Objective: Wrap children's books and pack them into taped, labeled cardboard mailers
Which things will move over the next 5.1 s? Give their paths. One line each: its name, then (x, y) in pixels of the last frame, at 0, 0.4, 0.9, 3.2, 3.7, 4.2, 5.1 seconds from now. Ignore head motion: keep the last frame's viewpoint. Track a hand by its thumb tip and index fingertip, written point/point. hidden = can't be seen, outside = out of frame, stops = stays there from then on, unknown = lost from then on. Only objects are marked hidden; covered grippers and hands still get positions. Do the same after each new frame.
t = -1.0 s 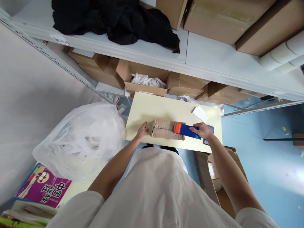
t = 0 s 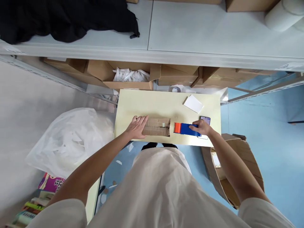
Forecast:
small brown cardboard mailer box: (154, 127) (152, 127) (152, 128) (153, 120) stops
blue and orange tape dispenser: (187, 129) (182, 128) (189, 129) (183, 123) stops
left hand: (146, 136)/(148, 117) (169, 139)/(172, 119) (168, 137)/(173, 124) (141, 125)/(141, 117) unknown
right hand: (189, 127)/(197, 130) (183, 126)/(191, 128) (188, 127)/(195, 131) (163, 131)/(167, 118) (163, 130)/(166, 123) (170, 116)/(169, 115) (165, 122)/(170, 116)

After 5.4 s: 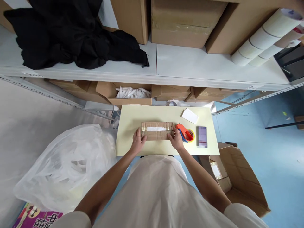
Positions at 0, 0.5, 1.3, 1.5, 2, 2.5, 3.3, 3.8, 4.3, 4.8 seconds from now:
small brown cardboard mailer box: (157, 130) (157, 131) (157, 131) (157, 131) (157, 137) (154, 141) (158, 136) (159, 137) (160, 135) (161, 135)
blue and orange tape dispenser: (185, 134) (185, 134) (184, 133) (182, 129) (169, 134) (165, 135) (171, 135) (171, 134) (191, 135) (190, 135)
left hand: (145, 136)/(140, 127) (152, 139)/(150, 128) (152, 141)/(150, 129) (151, 141)/(150, 129) (152, 144)/(150, 133) (152, 133)/(154, 136) (142, 134)/(143, 133) (155, 146)/(154, 125) (154, 145)/(154, 125) (177, 145)/(178, 130)
right hand: (169, 134)/(172, 128) (168, 134)/(171, 130) (180, 138)/(183, 135) (183, 134)/(184, 134) (174, 129)/(179, 136) (168, 132)/(178, 135) (169, 131)/(179, 135) (168, 131)/(177, 135) (189, 132)/(197, 136) (189, 133)/(193, 136)

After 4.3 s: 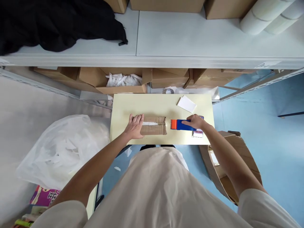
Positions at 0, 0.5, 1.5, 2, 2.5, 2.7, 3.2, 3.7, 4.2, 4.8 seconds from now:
small brown cardboard mailer box: (150, 125) (151, 126) (150, 126) (150, 126) (150, 124) (147, 122) (148, 119) (157, 117) (157, 119) (153, 121)
blue and orange tape dispenser: (183, 125) (184, 125) (181, 119) (181, 123) (181, 123) (181, 123) (179, 121) (182, 128) (167, 142) (157, 139)
left hand: (144, 135)/(144, 115) (168, 135)/(170, 120) (163, 137)/(160, 116) (142, 136)/(136, 125) (139, 122)/(137, 119) (139, 120)/(132, 111) (156, 134)/(163, 120) (182, 117)/(177, 117) (161, 117)/(159, 117) (157, 120)/(166, 113)
right hand: (182, 122)/(191, 126) (182, 123)/(187, 126) (181, 122)/(183, 122) (170, 134)/(174, 122) (163, 118)/(163, 121) (168, 121)/(172, 116) (177, 126)/(178, 126) (185, 131)/(183, 134) (170, 138)/(164, 141) (161, 136)/(156, 137)

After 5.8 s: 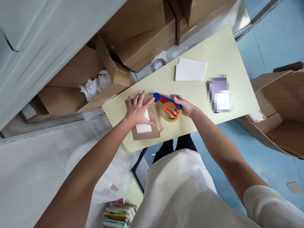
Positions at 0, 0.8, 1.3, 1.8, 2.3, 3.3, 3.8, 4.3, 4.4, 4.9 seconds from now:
small brown cardboard mailer box: (143, 117) (142, 124) (142, 125) (136, 114) (137, 114) (142, 116) (144, 115) (141, 121) (136, 127) (133, 128)
blue and orange tape dispenser: (169, 107) (166, 117) (174, 146) (168, 105) (168, 103) (167, 100) (180, 122) (173, 108) (166, 107) (178, 119)
left hand: (153, 126)/(154, 99) (154, 119)/(151, 101) (153, 119)/(150, 101) (140, 112)/(119, 99) (148, 126)/(142, 100) (156, 126)/(151, 96) (157, 124)/(152, 93) (148, 123)/(126, 110) (155, 128)/(140, 107) (159, 132)/(152, 109)
right hand: (172, 99)/(169, 98) (171, 123)/(167, 108) (178, 151)/(174, 133) (172, 113)/(168, 100) unknown

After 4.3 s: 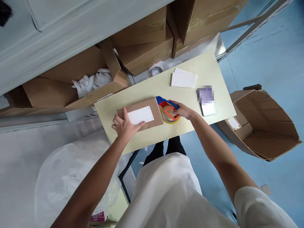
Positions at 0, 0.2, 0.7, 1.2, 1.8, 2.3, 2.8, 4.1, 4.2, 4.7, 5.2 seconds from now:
small brown cardboard mailer box: (140, 116) (137, 122) (136, 126) (137, 127) (144, 121) (150, 117) (149, 120) (155, 117) (155, 117) stops
blue and orange tape dispenser: (168, 110) (162, 108) (172, 119) (169, 110) hidden outside outside stops
left hand: (144, 121)/(124, 107) (151, 126)/(138, 105) (154, 130)/(149, 108) (153, 133)/(149, 110) (135, 125)/(123, 115) (136, 124)/(124, 118) (139, 133)/(135, 125) (141, 120)/(140, 120) (141, 120)/(139, 119) (146, 119)/(128, 112) (161, 101)/(154, 91)
right hand: (174, 115)/(168, 102) (168, 110)/(158, 101) (178, 118)/(166, 112) (158, 109)/(154, 106) unknown

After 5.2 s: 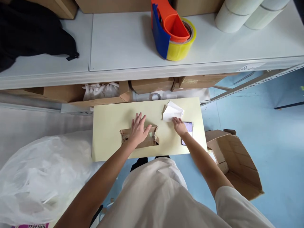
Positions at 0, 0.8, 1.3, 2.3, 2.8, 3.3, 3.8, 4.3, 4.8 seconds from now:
white shipping label: (172, 113) (174, 109) (169, 112) (149, 122) (74, 218) outside outside outside outside
left hand: (150, 125)/(147, 116) (167, 110)/(168, 109) (161, 107)/(161, 101) (149, 117)/(147, 117) (121, 167)/(127, 155) (103, 197)/(114, 183) (95, 193)/(105, 182) (96, 189)/(103, 184) (91, 194)/(99, 189)
right hand: (176, 123)/(171, 120) (172, 111)/(178, 102) (172, 108)/(170, 109) (159, 117)/(159, 109) (127, 166)/(124, 156) (117, 190)/(114, 184) (110, 185)/(101, 177) (114, 184)/(101, 174) (96, 196)/(92, 185)

